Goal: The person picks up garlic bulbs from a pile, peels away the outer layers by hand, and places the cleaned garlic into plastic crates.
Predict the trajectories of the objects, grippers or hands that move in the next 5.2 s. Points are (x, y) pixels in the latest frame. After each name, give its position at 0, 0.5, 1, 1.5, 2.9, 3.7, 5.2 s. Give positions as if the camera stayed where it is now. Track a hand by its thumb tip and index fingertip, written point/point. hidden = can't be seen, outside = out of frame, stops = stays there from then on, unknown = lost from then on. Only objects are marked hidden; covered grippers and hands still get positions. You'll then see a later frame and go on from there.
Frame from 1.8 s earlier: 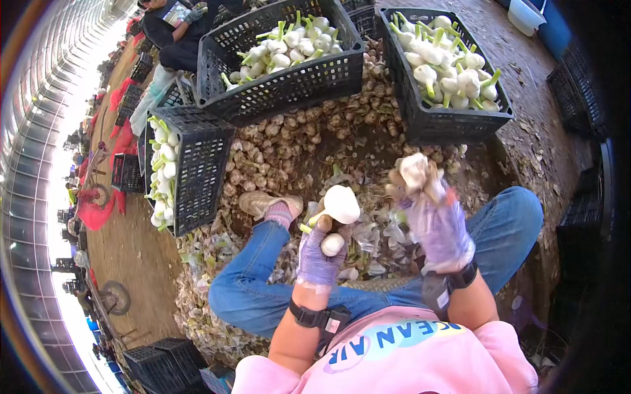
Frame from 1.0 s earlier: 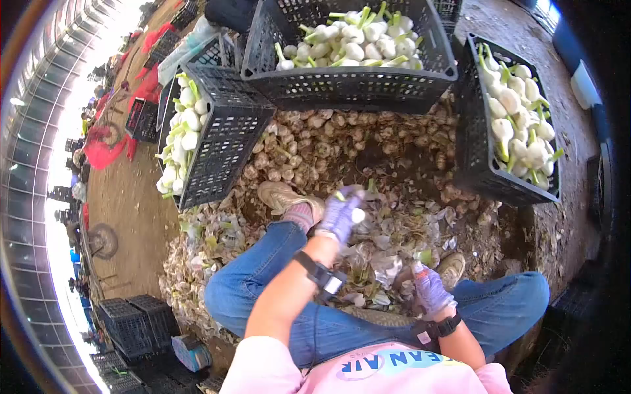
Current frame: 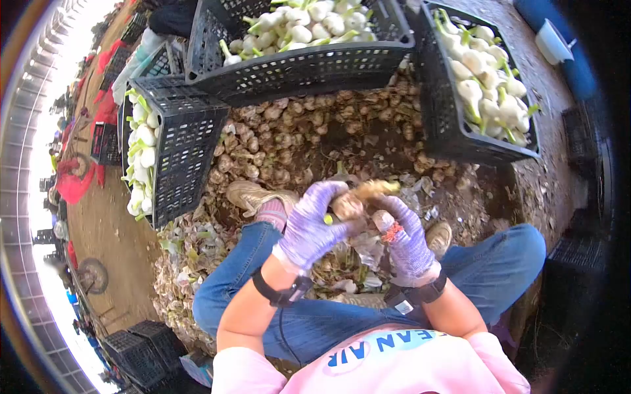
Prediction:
small peeled garlic bulb: hidden hidden (370, 325) (372, 321) (350, 293) outside hidden
garlic bulb with green stem: (348, 206) (394, 284) (391, 285) (381, 294) (364, 268) (217, 11) hidden
left hand: (359, 228)/(343, 190) (402, 308)/(392, 264) (390, 297)/(382, 260) (387, 311)/(385, 266) (347, 275)/(352, 242) (194, 100)/(211, 96) (368, 281)/(351, 252)
right hand: (378, 218)/(370, 202) (417, 282)/(408, 273) (419, 294)/(405, 270) (403, 293)/(395, 283) (490, 248)/(479, 227) (384, 275)/(384, 266) (391, 264)/(382, 243)

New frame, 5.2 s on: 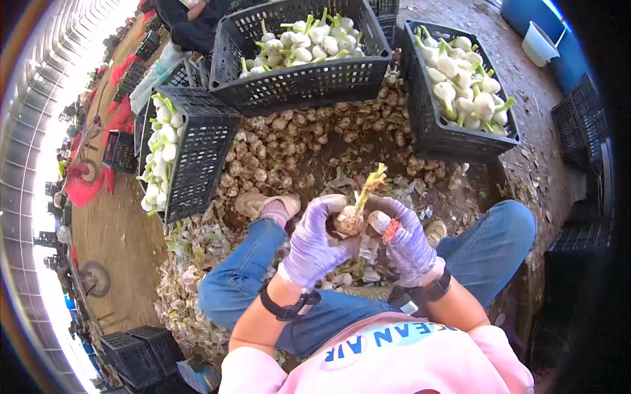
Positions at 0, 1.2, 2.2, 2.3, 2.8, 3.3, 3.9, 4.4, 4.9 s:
garlic bulb with thin green stem: (348, 221) (362, 292) (348, 230) (348, 222) (341, 216) (332, 228) (329, 244) (329, 245) (325, 240)
left hand: (358, 240)/(340, 207) (364, 311)/(351, 266) (331, 217)/(340, 211) (328, 212)/(342, 208) (330, 224)/(337, 205) (336, 247)/(324, 216) (336, 259)/(326, 231) (320, 260)/(322, 230) (339, 258)/(317, 227)
right hand: (375, 217)/(367, 204) (383, 301)/(378, 276) (369, 223)/(355, 219) (374, 212)/(356, 210) (378, 200)/(364, 203) (371, 201)/(368, 184) (348, 249)/(339, 234) (340, 249)/(342, 232) (339, 248)/(340, 235)

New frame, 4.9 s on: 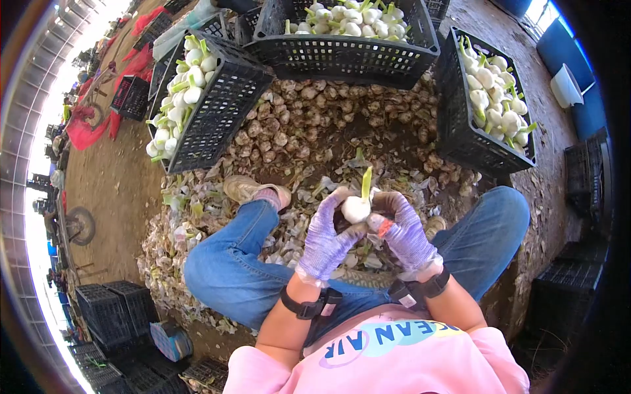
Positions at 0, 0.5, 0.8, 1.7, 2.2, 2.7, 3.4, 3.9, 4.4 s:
garlic bulb with thin green stem: (356, 209) (355, 205) (337, 212) hidden hidden hidden hidden hidden hidden
garlic bulb with green stem: hidden hidden hidden (281, 135) (296, 133) (391, 175) (384, 223) (398, 219) (355, 181)
left hand: (367, 229)/(350, 194) (348, 222)/(348, 192) (318, 207)/(329, 192) (286, 151)/(277, 143) (304, 140)/(293, 130) (387, 201)/(386, 162) (360, 197)/(384, 209) (388, 213)/(384, 197) (334, 187)/(335, 170)
right hand: (370, 218)/(370, 207) (379, 213)/(380, 203) (419, 175)/(416, 170) (374, 203)/(369, 202) (381, 193)/(374, 187) (403, 173)/(396, 167) (403, 232)/(401, 223) (434, 214)/(409, 208) (464, 189)/(472, 163)

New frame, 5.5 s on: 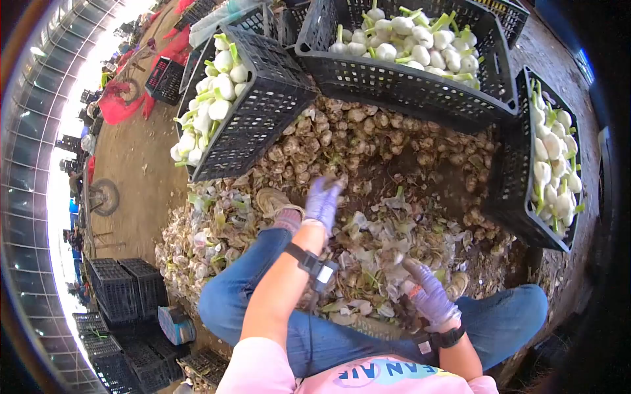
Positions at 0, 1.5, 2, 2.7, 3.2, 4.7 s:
large garlic bulb with thick stem: (337, 183) (422, 337) (422, 338) (412, 344) (419, 344) (430, 321)
left hand: (340, 183)/(333, 173) (422, 345)/(432, 338) (420, 363)/(420, 315) (408, 352)/(420, 307) (392, 356)/(391, 345) (406, 327)/(411, 310)
right hand: (407, 284)/(407, 263) (448, 338)/(448, 318) (446, 338)/(444, 322) (468, 349)/(442, 312) (525, 310)/(526, 286) (463, 327)/(476, 300)

